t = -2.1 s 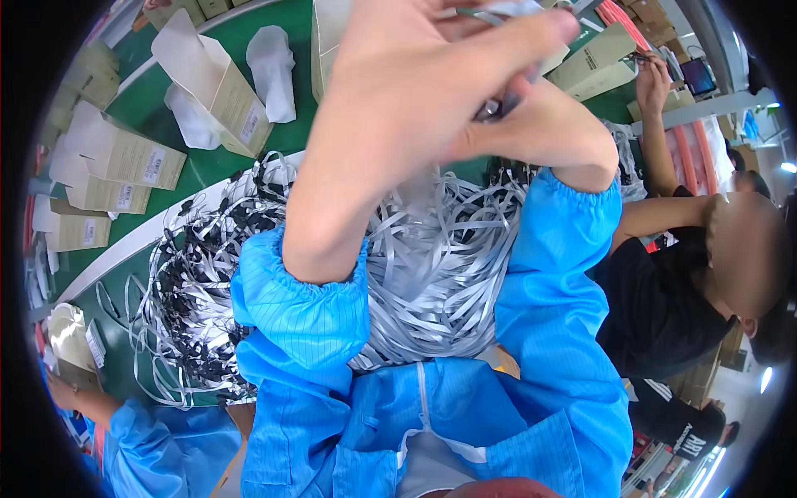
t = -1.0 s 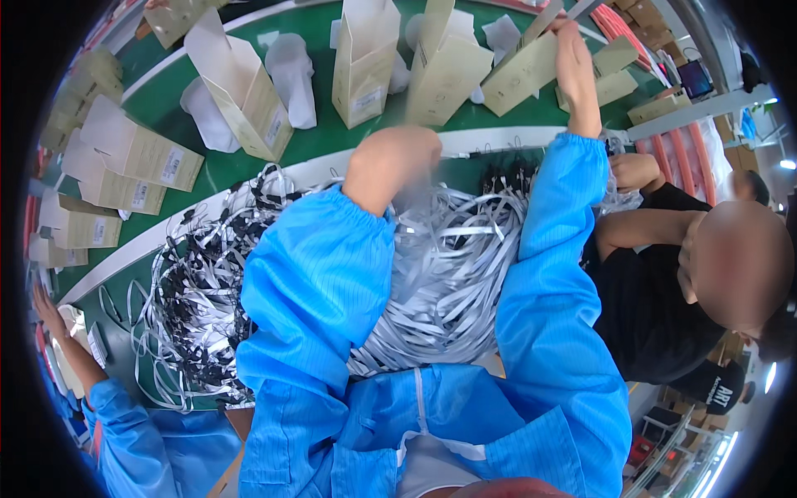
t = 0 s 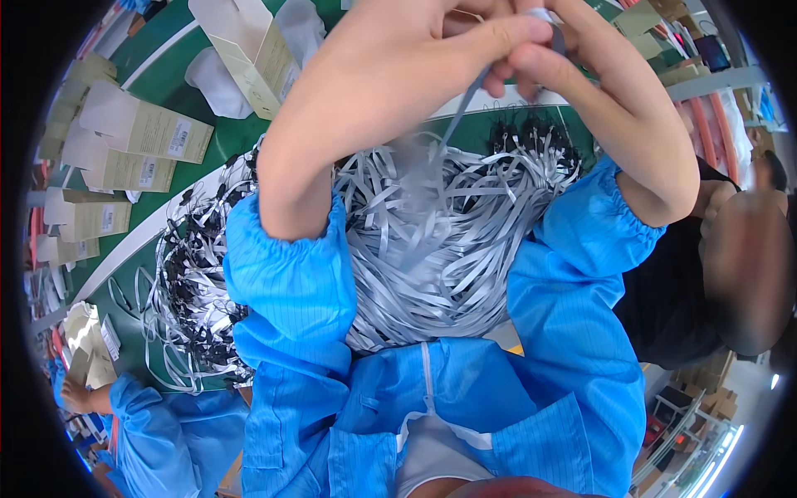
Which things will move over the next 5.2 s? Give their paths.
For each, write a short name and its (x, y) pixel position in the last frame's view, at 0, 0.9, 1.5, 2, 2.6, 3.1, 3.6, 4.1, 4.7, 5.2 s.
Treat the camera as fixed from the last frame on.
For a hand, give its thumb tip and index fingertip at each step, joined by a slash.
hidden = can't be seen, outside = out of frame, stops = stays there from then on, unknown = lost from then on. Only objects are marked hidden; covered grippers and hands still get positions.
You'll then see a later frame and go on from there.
grey lanyard with black clip: (511, 50) (422, 94) (588, 96) (544, 53) (475, 5) outside (549, 28) outside hidden hidden
grey lanyard with black clip: hidden hidden hidden hidden hidden hidden hidden hidden (441, 158) (478, 123)
left hand: (547, 40)/(537, 16) outside (533, 121)/(528, 21) (587, 134)/(569, 38) outside/(510, 36) outside/(472, 2) outside/(496, 9) (415, 156)/(425, 137) (430, 129)/(438, 128) (486, 63)/(504, 56)
right hand: (522, 25)/(507, 6) (346, 107)/(334, 95) outside/(621, 3) (573, 52)/(567, 54) (615, 43)/(592, 42) outside (628, 9)/outside outside (606, 0)/outside (616, 20)/(578, 8)

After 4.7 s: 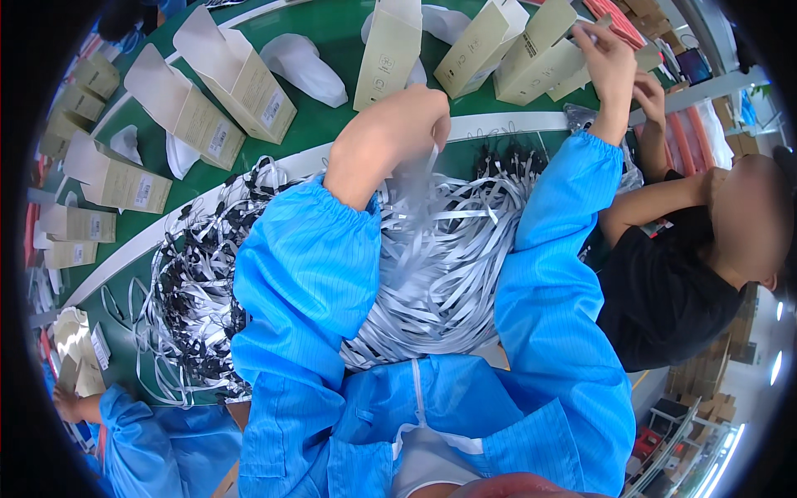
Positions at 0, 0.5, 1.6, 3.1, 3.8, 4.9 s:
grey lanyard with black clip: (430, 168) (462, 133) (596, 84) (538, 31) (691, 57) hidden
left hand: (422, 143)/(428, 143) (470, 87)/(484, 82) (505, 154)/(490, 160) (482, 8)/(467, 43) (635, 63)/outside (139, 244)/(202, 165)
right hand: (580, 29)/(584, 26) (575, 49)/(547, 41) (701, 46)/(672, 7) (547, 34)/(537, 47) (717, 38)/(703, 45) (551, 6)/(551, 2)

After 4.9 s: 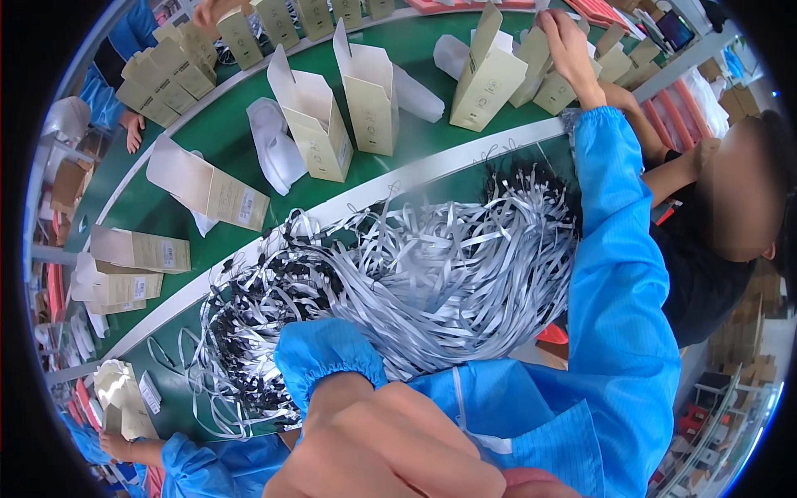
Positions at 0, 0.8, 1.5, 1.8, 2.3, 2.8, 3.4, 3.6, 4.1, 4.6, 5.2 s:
grey lanyard with black clip: hidden (426, 204) (566, 131) (418, 128) (431, 95) (576, 81) hidden hidden hidden hidden hidden
grey lanyard with black clip: hidden hidden hidden hidden hidden hidden hidden hidden (395, 189) (227, 206) (483, 145)
left hand: (463, 211)/(468, 183) (414, 180)/(399, 182) (493, 192)/(483, 212) (416, 73)/(451, 93) (407, 109)/(405, 124) (420, 201)/(416, 195) (378, 203)/(382, 196) (389, 177)/(395, 168) (378, 158)/(384, 145) (158, 128)/(184, 64) (442, 186)/(447, 178)
right hand: (547, 21)/(546, 16) (444, 210)/(439, 198) (701, 84)/(686, 60) (425, 161)/(415, 122) (470, 28)/(445, 32) (621, 11)/(620, 27) outside (552, 7)/(531, 7) (628, 12)/outside (311, 290)/(304, 273) (515, 38)/(505, 47)

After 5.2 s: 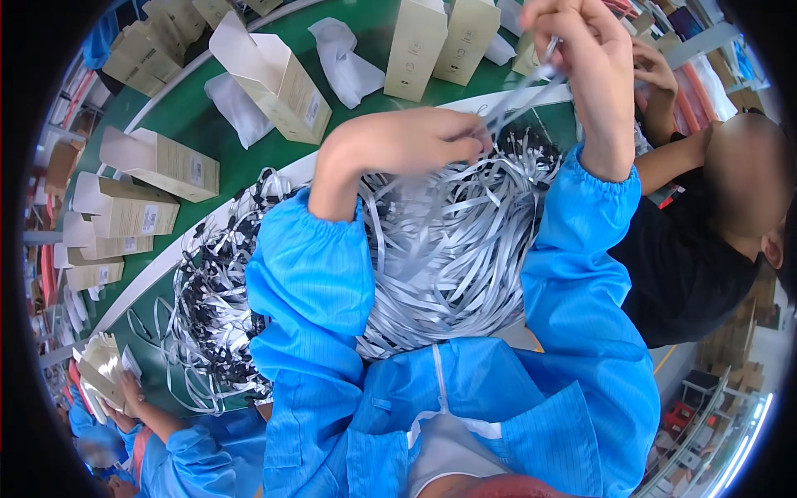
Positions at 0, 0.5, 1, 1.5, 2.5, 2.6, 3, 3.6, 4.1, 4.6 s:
grey lanyard with black clip: (521, 97) (437, 58) (429, 58) (543, 29) hidden hidden hidden hidden hidden hidden
grey lanyard with black clip: hidden hidden hidden hidden hidden hidden (436, 118) (542, 123) (591, 226) (448, 147)
left hand: (474, 137)/(476, 132) (408, 31)/(422, 43) (380, 63)/(388, 71) (511, 157)/(505, 131) (453, 168)/(429, 157) (445, 166)/(423, 157) (381, 144)/(376, 135) (478, 218)/(496, 222) (429, 307)/(468, 263) (320, 209)/(319, 203)
right hand: (557, 4)/(548, 10) (421, 52)/(427, 76) (427, 64)/(442, 69) outside/(554, 5) (592, 20)/(598, 37) (548, 47)/(560, 76) (452, 102)/(464, 106) unknown

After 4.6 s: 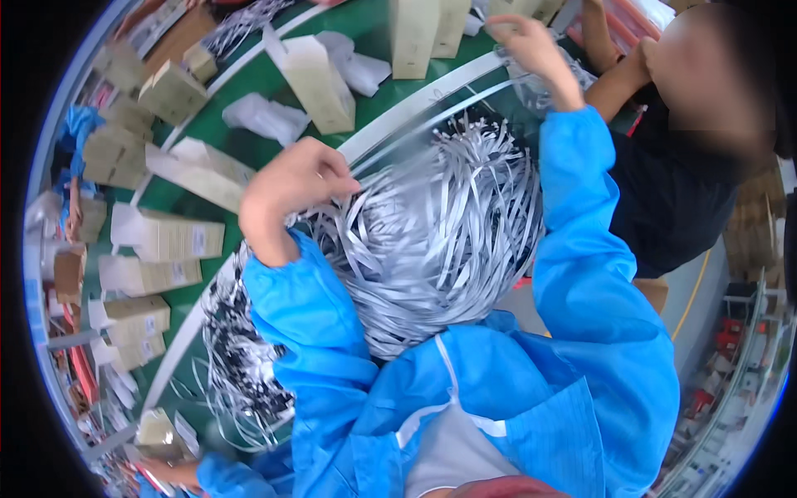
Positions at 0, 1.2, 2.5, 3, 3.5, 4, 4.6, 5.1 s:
grey lanyard with black clip: (436, 122) (365, 150) (477, 26) hidden hidden hidden hidden hidden
grey lanyard with black clip: hidden hidden hidden hidden hidden (428, 158) (446, 125) (393, 115)
left hand: (359, 190)/(355, 189) (435, 203)/(343, 85) (383, 145)/(404, 163) (403, 168)/(406, 180) (396, 163)/(401, 176) (417, 154)/(431, 159) (383, 104)/(422, 92) (363, 133)/(291, 48)
right hand: (502, 27)/(498, 14) (352, 137)/(363, 129) (483, 9)/(478, 1) (461, 20)/(458, 14) (418, 116)/(430, 110) (421, 89)/(421, 94) (469, 123)/(385, 117) (394, 104)/(400, 109)

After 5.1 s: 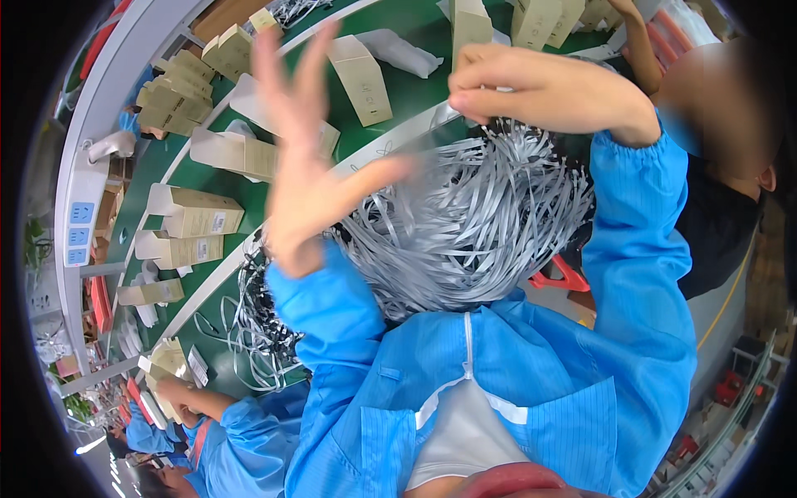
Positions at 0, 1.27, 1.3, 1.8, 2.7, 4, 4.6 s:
grey lanyard with black clip: (455, 115) outside outside hidden hidden hidden hidden
grey lanyard with black clip: hidden hidden hidden hidden (484, 101) (473, 1) outside
left hand: (413, 145)/(328, 30) (434, 99)/(483, 112) (440, 100)/(487, 115) (447, 100)/(488, 119) (438, 103)/(481, 163) (453, 87)/(467, 90) (465, 35)/(372, 13)
right hand: (457, 105)/(465, 106) outside outside outside outside outside outside

